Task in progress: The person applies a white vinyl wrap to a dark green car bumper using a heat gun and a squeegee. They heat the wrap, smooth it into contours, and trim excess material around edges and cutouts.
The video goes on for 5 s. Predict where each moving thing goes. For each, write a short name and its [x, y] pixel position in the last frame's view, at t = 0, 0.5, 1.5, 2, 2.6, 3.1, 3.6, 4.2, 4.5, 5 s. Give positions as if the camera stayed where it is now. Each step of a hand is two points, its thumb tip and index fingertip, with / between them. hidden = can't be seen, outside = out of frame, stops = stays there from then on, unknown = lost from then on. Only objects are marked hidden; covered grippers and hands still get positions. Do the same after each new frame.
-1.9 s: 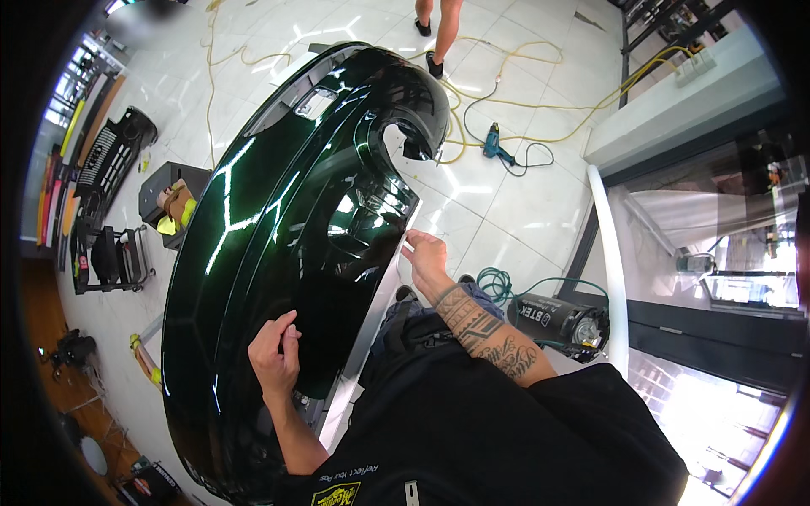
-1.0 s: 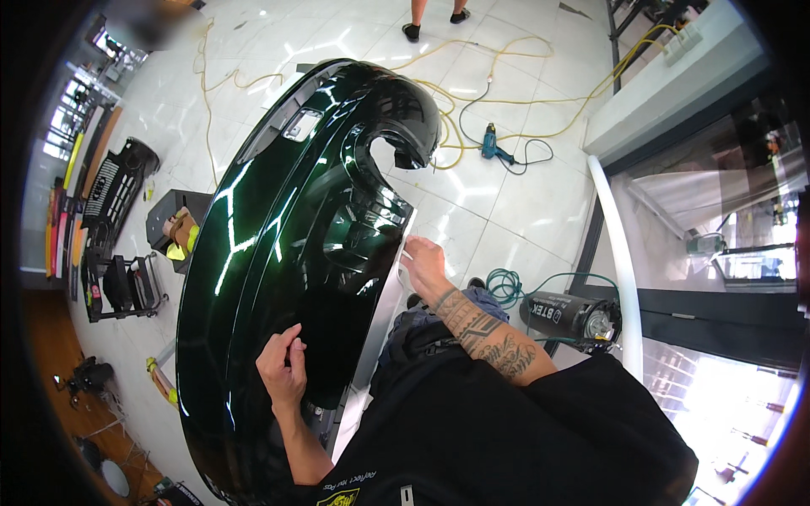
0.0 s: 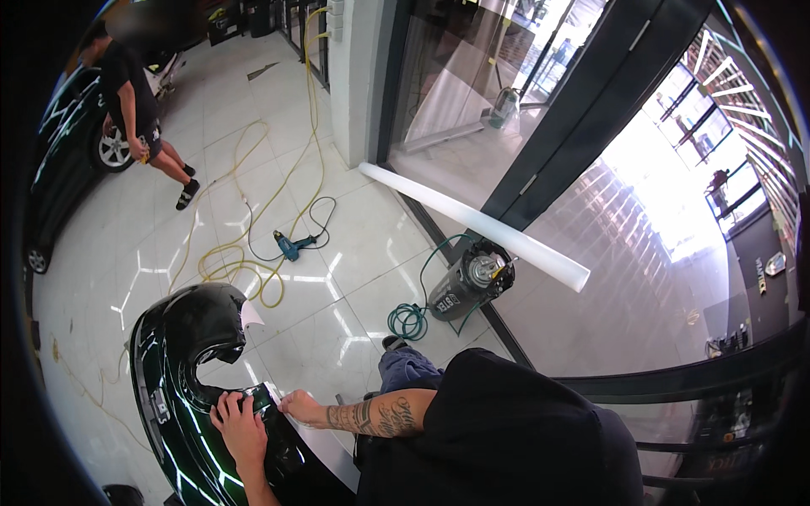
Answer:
left hand: [257, 419]/[248, 402] [263, 414]/[252, 395] [264, 409]/[255, 392] [265, 402]/[258, 388] [265, 392]/[261, 387] [269, 402]/[256, 385] [272, 420]/[231, 380] [277, 430]/[238, 382] stops
right hand: [278, 405]/[284, 413] [279, 408]/[282, 411] [293, 406]/[295, 406] [293, 398]/[301, 397] [298, 385]/[302, 389] [289, 397]/[287, 400] [289, 401]/[286, 403] [305, 430]/[304, 431] stops

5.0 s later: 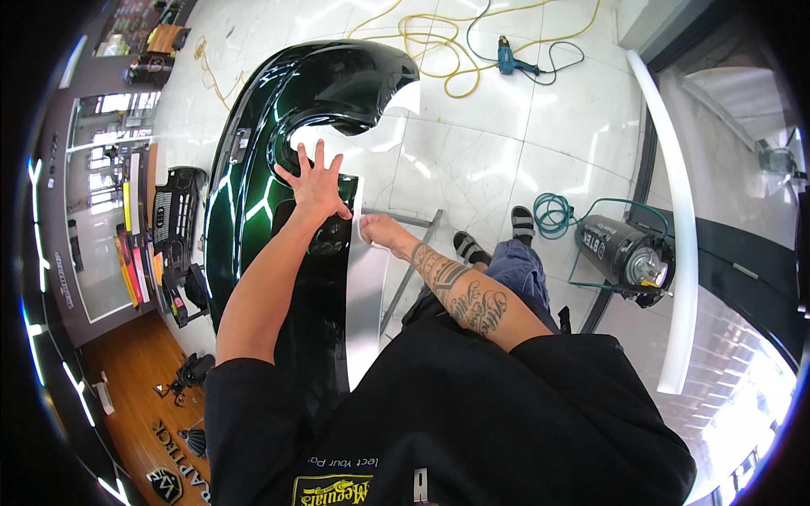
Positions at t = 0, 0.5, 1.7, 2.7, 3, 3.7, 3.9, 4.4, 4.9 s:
left hand: [342, 221]/[338, 160] [335, 217]/[340, 168] [335, 226]/[349, 159] [338, 215]/[334, 183] [342, 215]/[334, 184] [476, 298]/[485, 266] [450, 299]/[445, 276] [477, 208]/[450, 210] [508, 167]/[464, 177]
right hand: [364, 237]/[363, 236] [364, 237]/[361, 234] [483, 255]/[487, 253] [519, 256]/[515, 250] [527, 255]/[522, 248] [556, 225]/[559, 225] [560, 224]/[563, 221] [529, 91]/[533, 93] [523, 93]/[526, 89]

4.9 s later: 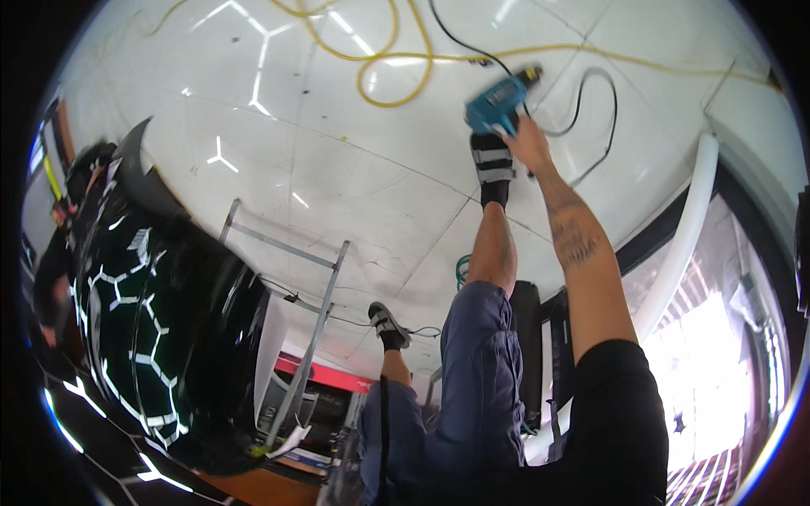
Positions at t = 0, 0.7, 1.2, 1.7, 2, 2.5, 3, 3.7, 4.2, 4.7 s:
teal Makita heat gun: [499, 104] outside outside outside outside outside outside outside outside outside
left hand: outside/[342, 481] [251, 471]/[241, 472] [232, 455]/[219, 458] [221, 450]/[206, 455] [225, 454]/[208, 460] [224, 453]/[205, 459] [230, 448]/[210, 453] [259, 440]/[246, 447] [251, 439]/[241, 451] [258, 426]/[244, 432]
right hand: [505, 137]/[517, 122] outside/[398, 504] outside outside outside outside outside [354, 499]/[326, 489] [365, 492]/[332, 489] [352, 488]/[323, 480]

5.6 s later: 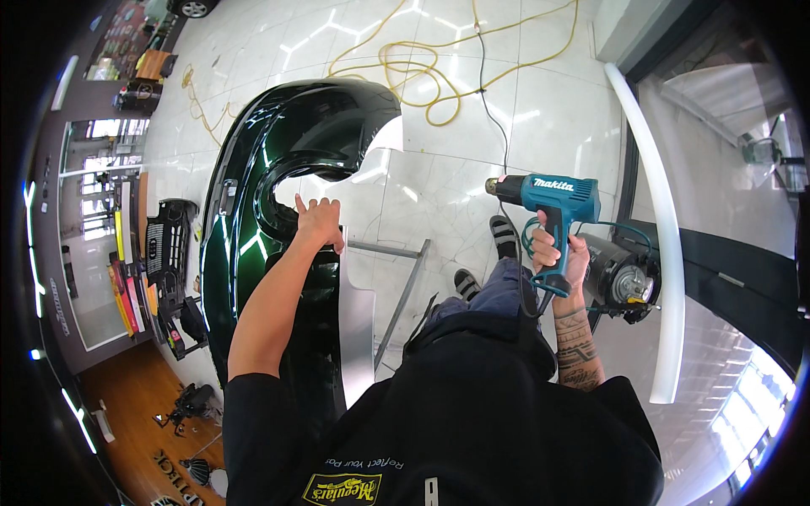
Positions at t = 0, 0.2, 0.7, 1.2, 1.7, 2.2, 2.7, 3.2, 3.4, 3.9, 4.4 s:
teal Makita heat gun: [554, 202] [558, 208] [541, 212] [435, 243] [413, 280] [417, 263] [520, 271] [546, 285] [546, 294] [502, 292] [451, 288]
left hand: [336, 252]/[330, 213] [338, 247]/[334, 207] [316, 205]/[314, 188] [293, 294]/[293, 283] [293, 270]/[277, 249] [330, 288]/[327, 263] [342, 301]/[340, 265] [342, 304]/[343, 274] [337, 304]/[337, 276] [342, 291]/[343, 265] [253, 287]/[244, 265]
right hand: [573, 236]/[539, 212] [575, 242]/[543, 219] [558, 236]/[527, 224] [478, 256]/[427, 266] [454, 298]/[405, 303] [455, 283]/[405, 285] [545, 292]/[504, 282] [566, 309]/[528, 294] [565, 317]/[529, 303] unknown

